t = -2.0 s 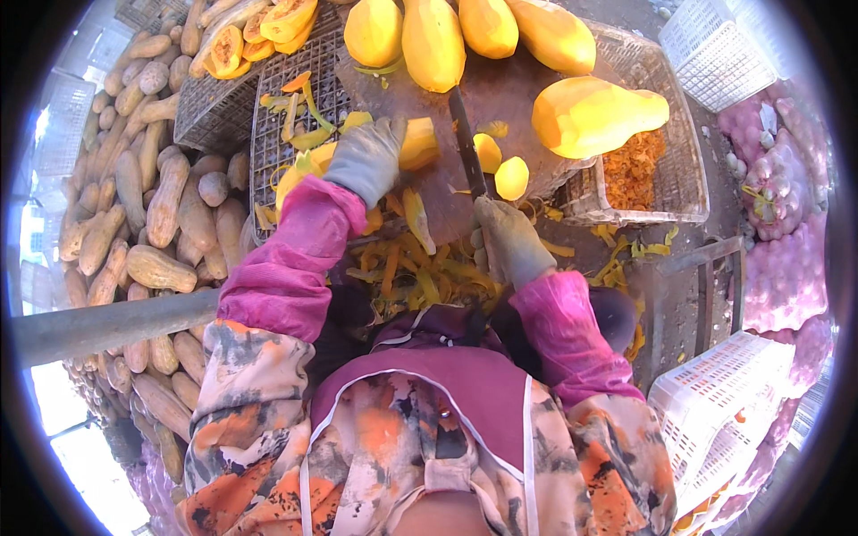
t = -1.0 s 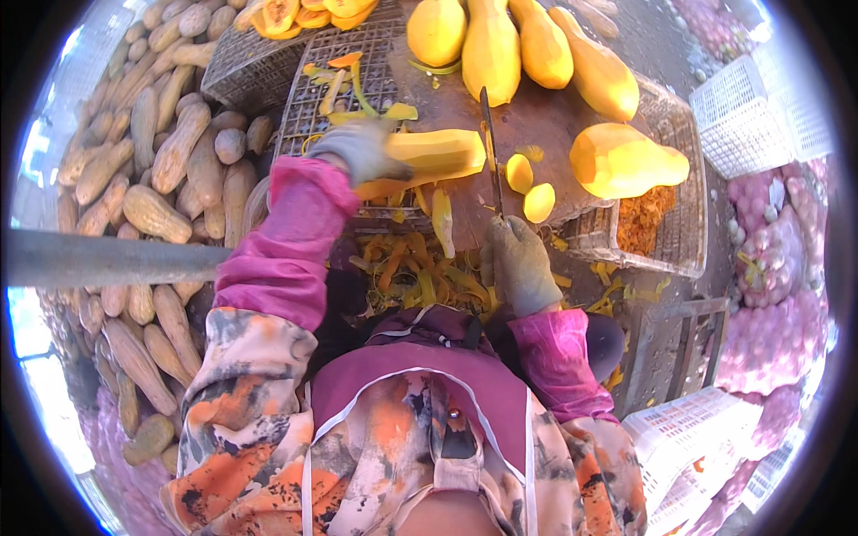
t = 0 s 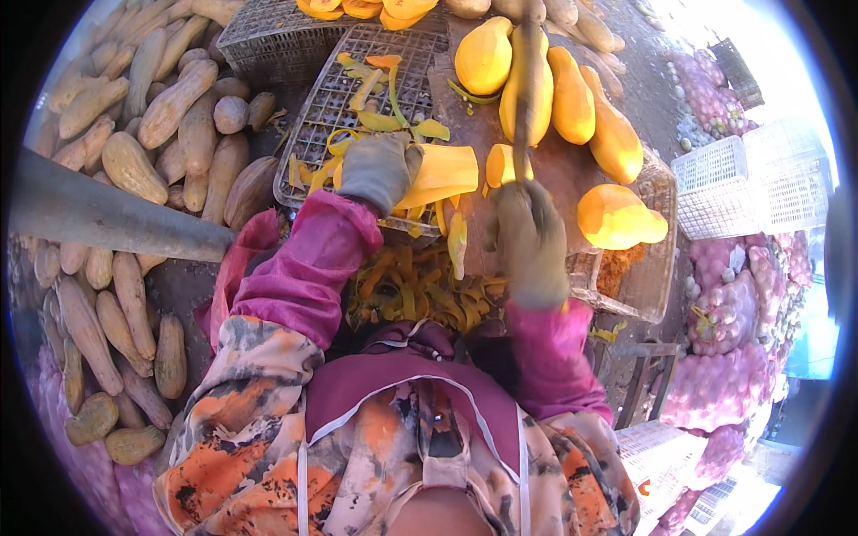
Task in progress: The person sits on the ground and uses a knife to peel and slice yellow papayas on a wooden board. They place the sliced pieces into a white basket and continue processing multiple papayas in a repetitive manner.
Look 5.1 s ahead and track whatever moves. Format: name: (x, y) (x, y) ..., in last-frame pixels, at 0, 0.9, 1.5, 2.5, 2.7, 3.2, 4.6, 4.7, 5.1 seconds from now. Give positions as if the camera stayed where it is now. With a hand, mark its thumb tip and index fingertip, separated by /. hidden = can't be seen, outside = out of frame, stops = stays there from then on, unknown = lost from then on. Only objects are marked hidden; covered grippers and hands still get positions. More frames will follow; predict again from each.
cleaver knife: (524, 100) (442, 139) (490, 228) (506, 241) (506, 241) (506, 241) (506, 241) (506, 241) (488, 232)
peeled yellow papaya: (409, 174) (405, 170) (382, 119) (382, 119) (382, 119) hidden (364, 144) (369, 144) (380, 149)
thick papaya chunk: (504, 166) (504, 166) (504, 166) (660, 397) (654, 482) hidden hidden hidden hidden
thick papaya chunk: hidden hidden (462, 165) (646, 421) (645, 473) hidden hidden hidden hidden
left hand: (413, 149)/(403, 148) (410, 146)/(402, 147) (453, 179)/(480, 140) (622, 407)/(672, 403) (624, 482)/(673, 475) (539, 138)/(548, 113) (311, 127)/(318, 107) (317, 153)/(328, 138) (369, 185)/(333, 147)
right hand: (502, 190)/(485, 199) (449, 172)/(444, 199) (488, 280)/(505, 275) (651, 410)/(662, 377) (641, 506)/(664, 482) (670, 508)/(674, 499) (603, 495)/(610, 488) (606, 435)/(619, 419) (504, 284)/(519, 270)

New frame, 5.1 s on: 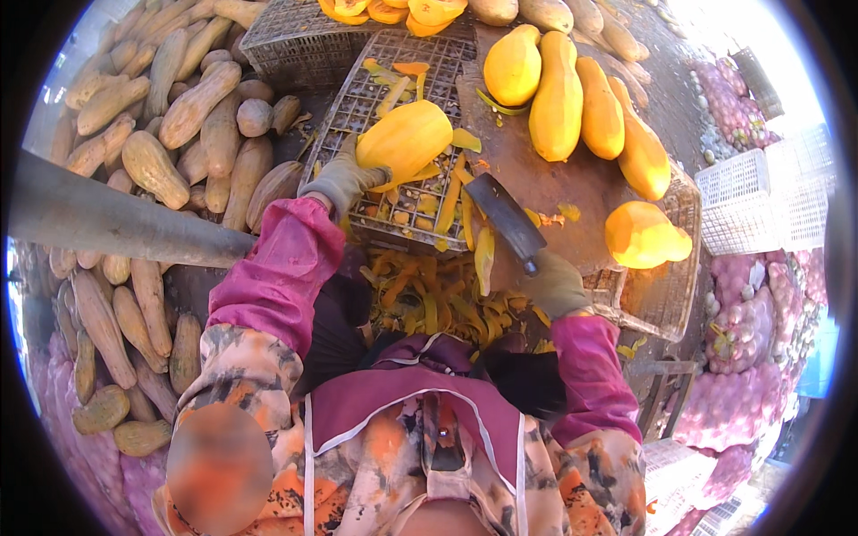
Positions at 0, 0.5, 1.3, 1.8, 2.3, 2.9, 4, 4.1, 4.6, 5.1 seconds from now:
cleaver knife: (503, 214) (452, 124) (448, 127) (437, 146) (456, 134) (476, 122) (575, 201) (572, 199) (567, 198) (574, 199)
peeled yellow papaya: (404, 141) (392, 140) (434, 133) (444, 140) (457, 125) hidden hidden hidden hidden hidden
peeled yellow papaya: (513, 66) (513, 66) (513, 66) (513, 66) (513, 66) (513, 66) (513, 66) (513, 66) (513, 66) (487, 94)
papaya half with seeds: hidden hidden hidden hidden hidden (358, 104) (437, 10) stops
papaya half with seeds: hidden hidden hidden hidden hidden (496, 157) (493, 162) (479, 131) (467, 47) outside
left hand: (391, 171)/(358, 136) (371, 138)/(343, 119) (433, 164)/(422, 115) (440, 172)/(416, 124) (471, 138)/(439, 97) (324, 132)/(327, 129) (464, 145)/(467, 134) (447, 116)/(448, 112) outside (496, 105)/(497, 69)
right hand: (520, 272)/(534, 259) (436, 129)/(442, 132) (482, 216)/(493, 217) (476, 222)/(481, 233) (455, 215)/(463, 222) (486, 189)/(493, 201) (527, 273)/(523, 267) (526, 272)/(521, 264) (514, 275)/(511, 266) (515, 267)/(515, 257)

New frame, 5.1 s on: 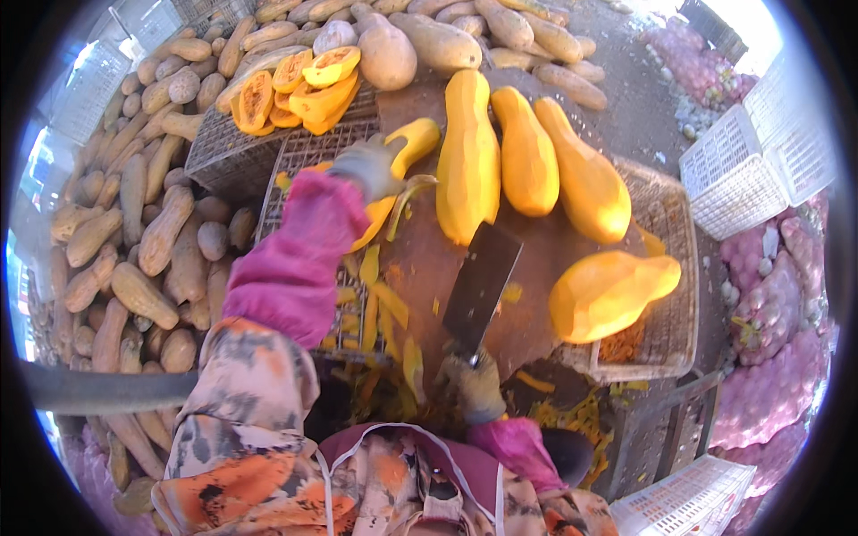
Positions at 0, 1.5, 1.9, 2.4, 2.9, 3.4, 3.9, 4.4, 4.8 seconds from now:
cleaver knife: (480, 285) (456, 324) (464, 327) (466, 278) (391, 274) (400, 326) (421, 336) (428, 347) (428, 347)
peeled yellow papaya: (382, 181) (347, 289) (362, 282) (361, 294) (347, 296) (341, 275) (320, 263) stops
thick papaya chunk: hidden hidden hidden hidden (440, 279) (440, 279) (440, 279) (489, 262) (663, 452)
thick papaya chunk: hidden hidden hidden hidden hidden (419, 256) (434, 264) (416, 209) (634, 470)
left hand: (402, 184)/(397, 142) (428, 318)/(431, 271) (386, 294)/(378, 249) (370, 276)/(351, 243) (353, 245)/(350, 249) (358, 215)/(351, 216) (427, 291)/(444, 232) (427, 243)/(417, 200) (599, 479)/(663, 451)
right hand: (447, 358)/(448, 347) (460, 359)/(445, 369) (450, 382)/(449, 378) (436, 370)/(440, 359) (403, 350)/(405, 346) (430, 372)/(448, 372) (448, 335)/(464, 300) (476, 275)/(506, 233) (662, 454)/(664, 419)

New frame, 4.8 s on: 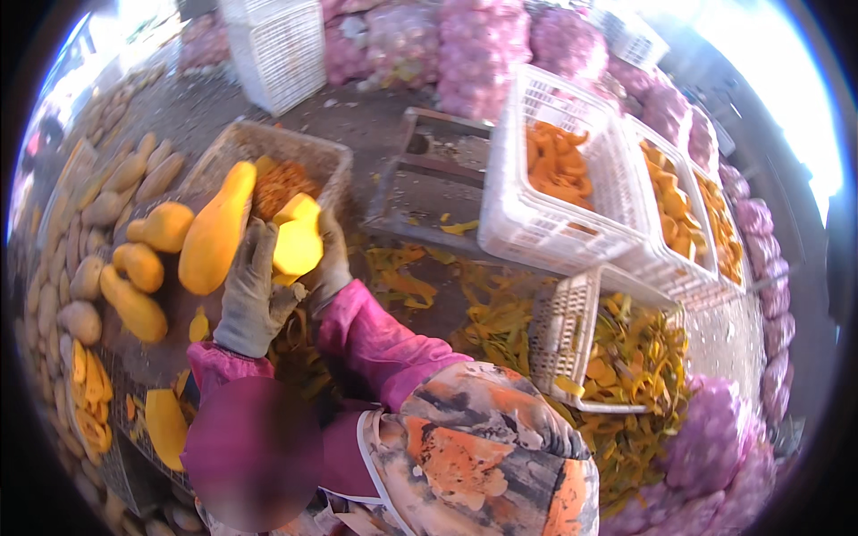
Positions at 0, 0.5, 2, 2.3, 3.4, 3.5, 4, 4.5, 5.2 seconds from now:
cleaver knife: (189, 390) (189, 390) (139, 389) (134, 399) hidden hidden (163, 384) (213, 339) (215, 342)
peeled yellow papaya: (166, 426) hidden (152, 414) (155, 417) (160, 428) (158, 430) hidden hidden hidden
papaya half with seeds: hidden hidden hidden hidden hidden hidden (203, 464) (121, 371) (109, 358)
papaya half with seeds: hidden hidden hidden hidden hidden hidden (157, 406) (157, 406) (129, 412)
left hand: (294, 286)/(260, 226) (136, 339)/(119, 317) (158, 408)/(131, 405) (167, 414)/(134, 413) (179, 435)/(150, 435) (174, 432)/(145, 435) (211, 492)/(200, 487) (127, 382)/(128, 390) (146, 437)/(142, 430)
right hand: (334, 207)/(291, 209) (644, 129)/(634, 116) (189, 402)/(192, 401) (190, 406)/(194, 401) (214, 428)/(223, 421) (222, 427)/(233, 418) (216, 392)/(224, 390) (259, 371)/(263, 368) (263, 377)/(265, 373)

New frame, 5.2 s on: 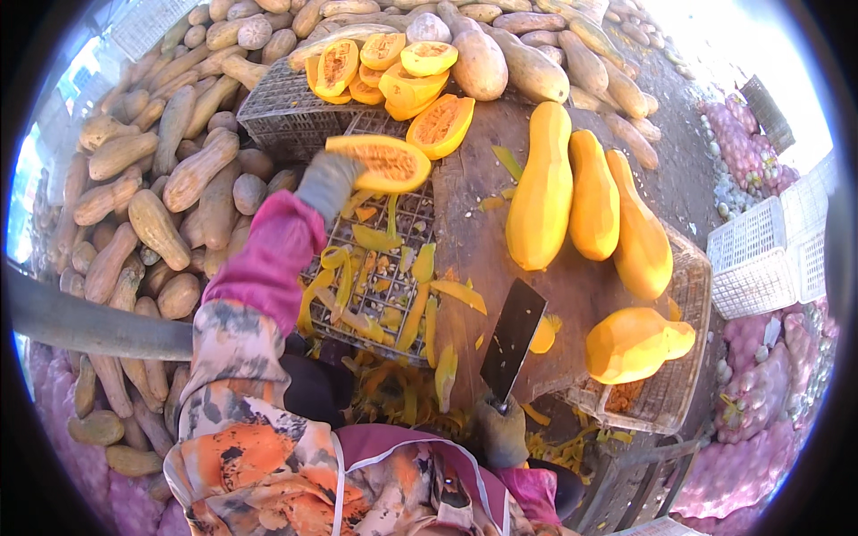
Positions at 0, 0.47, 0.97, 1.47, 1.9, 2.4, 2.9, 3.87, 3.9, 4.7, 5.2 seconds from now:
cleaver knife: (512, 338) (508, 335) (562, 354) (560, 342) (520, 341) (535, 342) (541, 313) (538, 290) (537, 294) (509, 241) (524, 258)
long peeled yellow papaya: (540, 188) (540, 188) (532, 164) (424, 282) (433, 316) (431, 320) (436, 293) (436, 268) (436, 262) (434, 245) (424, 235)
papaya half with seeds: (379, 162) (391, 133) (370, 127) stops
left hand: (346, 175)/(354, 166) (390, 127)/(399, 112) (540, 173)/(537, 144) (409, 308)/(433, 254) (477, 313)/(465, 275) (475, 319)/(467, 282) (487, 273)/(471, 253) (494, 252)/(481, 234) (492, 250)/(478, 231) (481, 221)/(471, 209) (470, 201)/(451, 185)
right hand: (475, 402)/(479, 399) (473, 397)/(473, 396) (506, 415)/(508, 410) (505, 411)/(505, 411) (488, 410)/(491, 411) (515, 402)/(497, 412) (530, 358)/(514, 370) (516, 336)/(500, 346) (509, 342)/(495, 353) (485, 302)/(495, 309) (472, 319)/(475, 325)

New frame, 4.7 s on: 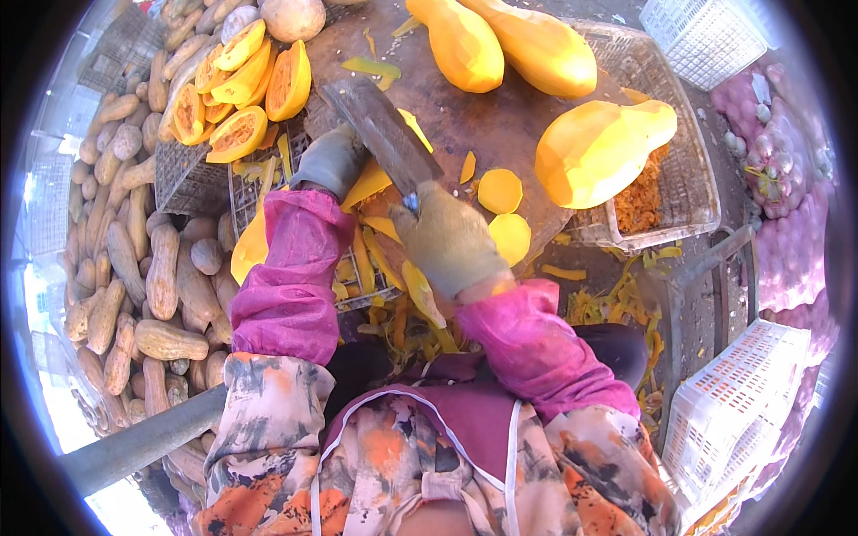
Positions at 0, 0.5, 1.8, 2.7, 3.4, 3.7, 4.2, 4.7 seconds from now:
cleaver knife: (383, 134) (414, 137) (428, 185) (393, 146) (363, 175) (270, 97) (350, 196) (376, 221)
long peeled yellow papaya: (342, 185) (334, 182) (326, 191) (335, 190) (329, 198) (308, 208) (282, 222) (280, 230)
thick papaya chunk: hidden hidden hidden hidden hidden hidden (357, 156) (377, 133)
left hand: (369, 134)/(361, 131) (356, 124)/(337, 124) (301, 189)/(290, 174) (309, 187)/(301, 184) (307, 185)/(300, 183) (304, 178)/(295, 181) (278, 174)/(274, 170) (370, 165)/(372, 123)
right hand: (398, 204)/(422, 202) (402, 227)/(417, 230) (442, 260)/(448, 267) (426, 164)/(436, 193) (395, 207)/(402, 227) (310, 266)/(315, 254) (376, 252)/(400, 245) (373, 242)/(394, 216)

